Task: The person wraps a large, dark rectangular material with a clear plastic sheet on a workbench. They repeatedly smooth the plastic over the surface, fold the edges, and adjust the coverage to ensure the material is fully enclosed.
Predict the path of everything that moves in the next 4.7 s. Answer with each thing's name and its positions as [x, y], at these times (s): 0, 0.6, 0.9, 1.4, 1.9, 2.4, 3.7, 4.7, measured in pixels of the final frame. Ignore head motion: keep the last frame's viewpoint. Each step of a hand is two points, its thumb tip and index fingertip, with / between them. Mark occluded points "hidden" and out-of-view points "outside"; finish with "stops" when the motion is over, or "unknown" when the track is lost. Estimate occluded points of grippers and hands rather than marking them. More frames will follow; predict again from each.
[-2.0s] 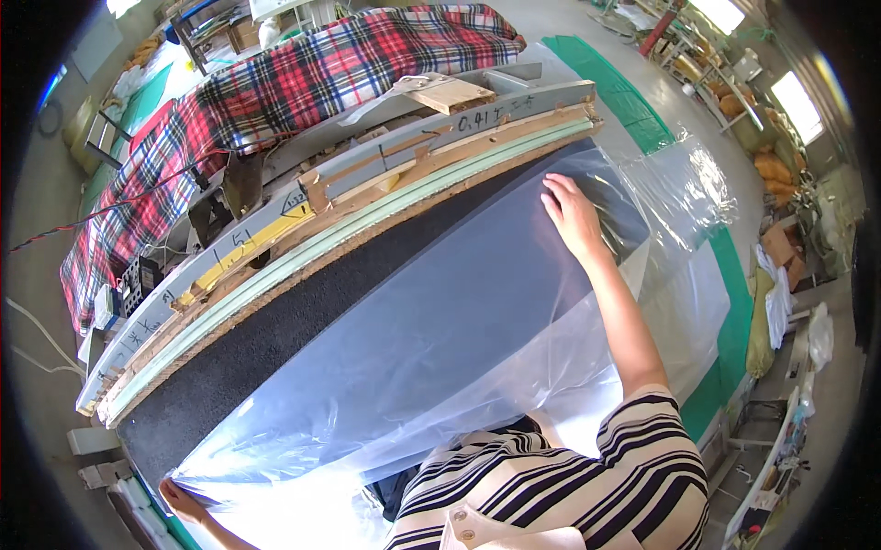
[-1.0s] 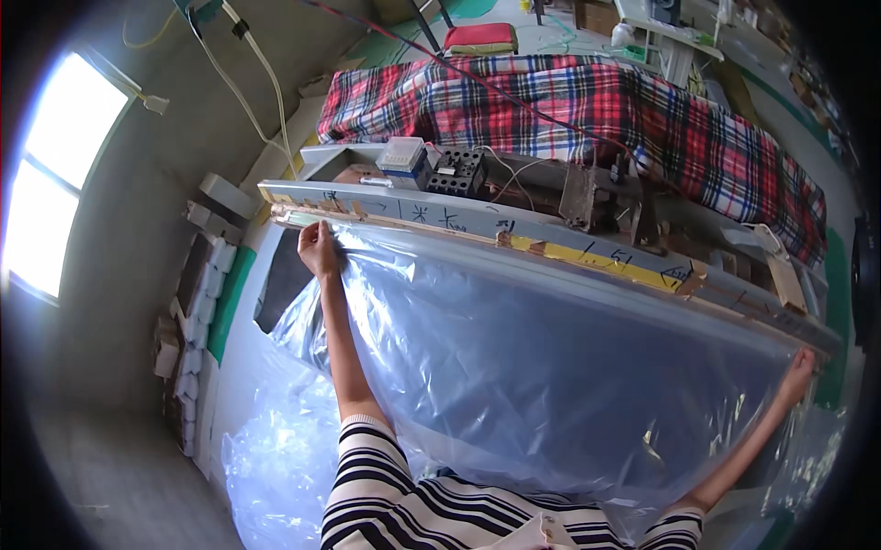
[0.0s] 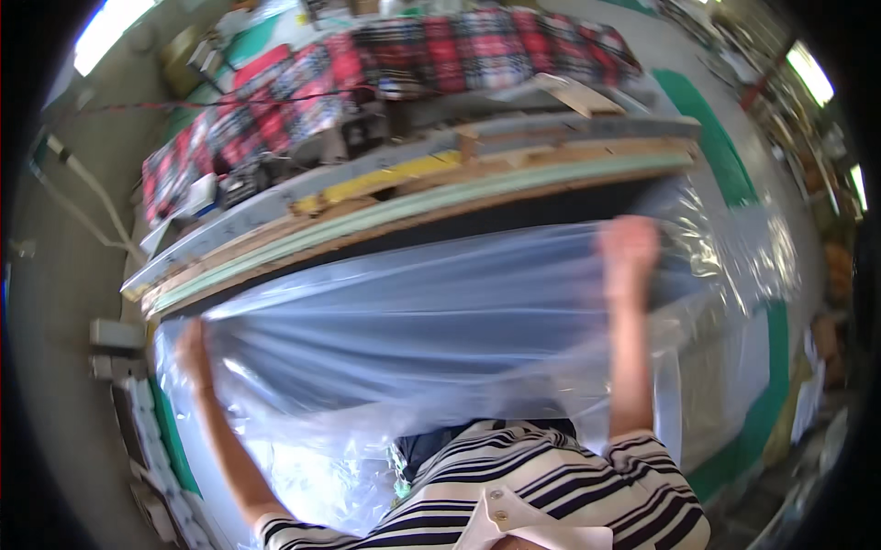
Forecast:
large clear plastic sheet: [427, 337] [509, 347] [529, 343] [515, 323] [449, 297] [448, 296] [524, 336] [502, 338]
left hand: [215, 320]/[212, 306] [351, 360]/[350, 358] [334, 358]/[333, 352] [324, 331]/[322, 334] [284, 237]/[277, 236] [262, 254]/[245, 246] [487, 265]/[495, 269] [180, 364]/[180, 364]
right hand: [628, 240]/[635, 237] [592, 309]/[604, 283] [623, 258]/[623, 244] [629, 230]/[634, 228] [599, 170]/[607, 174] [628, 167]/[637, 176] [501, 346]/[507, 331] [742, 359]/[739, 336]

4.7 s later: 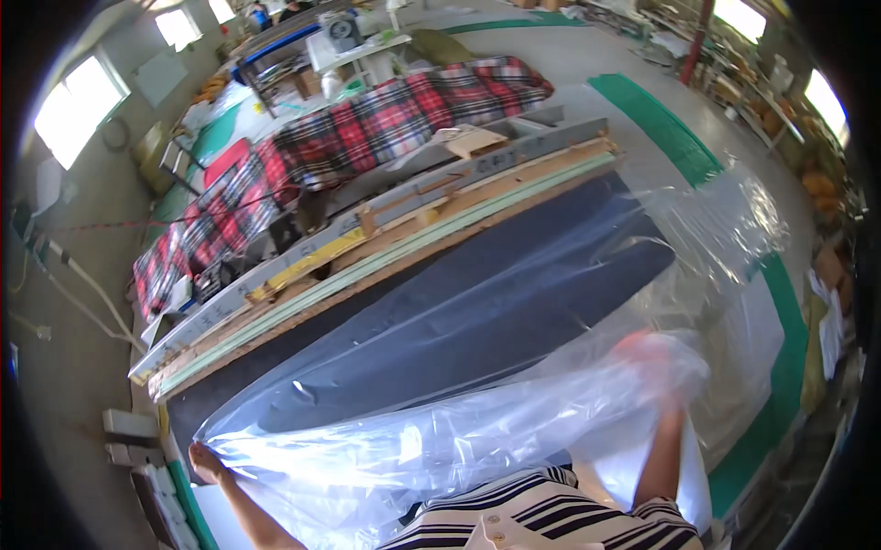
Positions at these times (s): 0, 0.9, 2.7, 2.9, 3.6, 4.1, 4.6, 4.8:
large clear plastic sheet: [447, 378] [490, 355] [365, 389] [342, 379] [432, 360] [328, 330] [341, 298] [348, 309]
left hand: [196, 442]/[196, 443] [198, 441]/[194, 444] [179, 385]/[170, 389] [180, 389]/[172, 392] [364, 259]/[344, 215] [158, 356]/[137, 352] [204, 349]/[183, 326] [212, 340]/[188, 315]
right hand: [711, 329]/[704, 307] [658, 235]/[668, 225] unknown

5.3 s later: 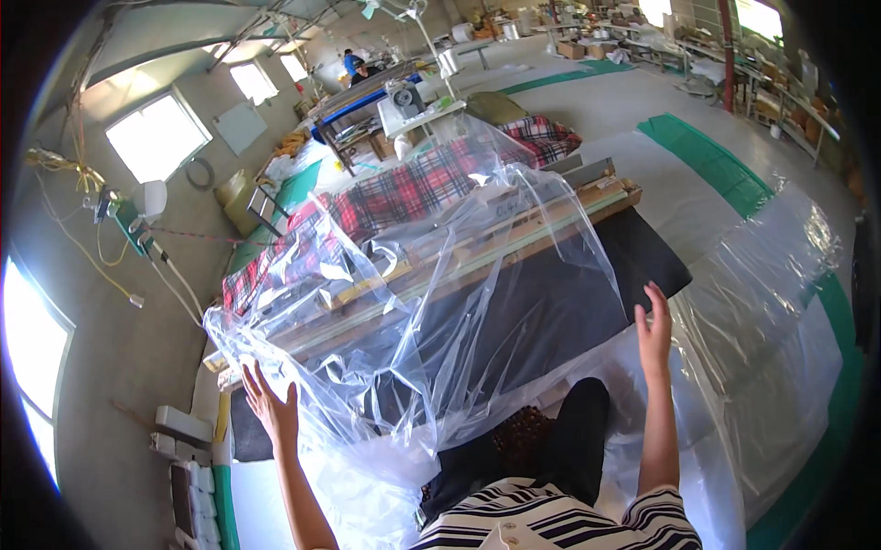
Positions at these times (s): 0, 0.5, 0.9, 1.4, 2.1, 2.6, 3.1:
left hand: [295, 385]/[258, 359] [494, 405]/[496, 366] [548, 422]/[559, 386] [626, 327]/[628, 285] [687, 295]/[683, 280] [683, 286]/[679, 276] [663, 294]/[663, 274]
right hand: [642, 308]/[649, 288] [672, 511]/[668, 514] outside unknown

